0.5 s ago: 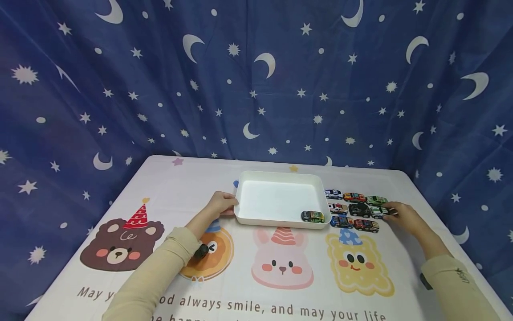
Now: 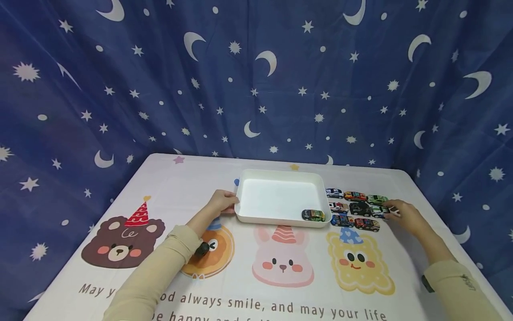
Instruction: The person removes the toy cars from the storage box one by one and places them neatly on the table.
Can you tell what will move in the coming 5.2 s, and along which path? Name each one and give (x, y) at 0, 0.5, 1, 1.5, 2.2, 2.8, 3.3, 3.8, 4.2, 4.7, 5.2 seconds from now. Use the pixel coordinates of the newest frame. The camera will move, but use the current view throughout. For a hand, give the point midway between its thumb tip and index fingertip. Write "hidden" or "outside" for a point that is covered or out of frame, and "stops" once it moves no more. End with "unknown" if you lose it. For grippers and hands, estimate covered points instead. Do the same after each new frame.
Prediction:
dark multicolored toy car: (313, 215) (313, 215) (313, 215) (313, 215) (313, 214) (313, 214) (313, 208) (326, 206) (336, 202) (358, 207) (378, 209)
right hand: (383, 211) (376, 208) (353, 202) (324, 205) (313, 216) (313, 215) (313, 210) (325, 208) (337, 203) (358, 209) (379, 211)

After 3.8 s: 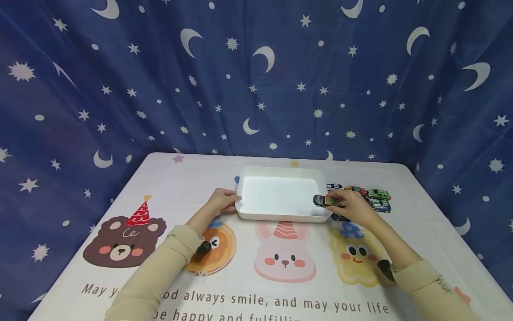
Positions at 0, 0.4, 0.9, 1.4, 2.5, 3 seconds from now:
dark multicolored toy car: (326, 202) (336, 198) (358, 202) (378, 204) (392, 217) (392, 219)
right hand: (326, 204) (338, 199) (359, 204) (379, 206) (394, 220) (394, 222)

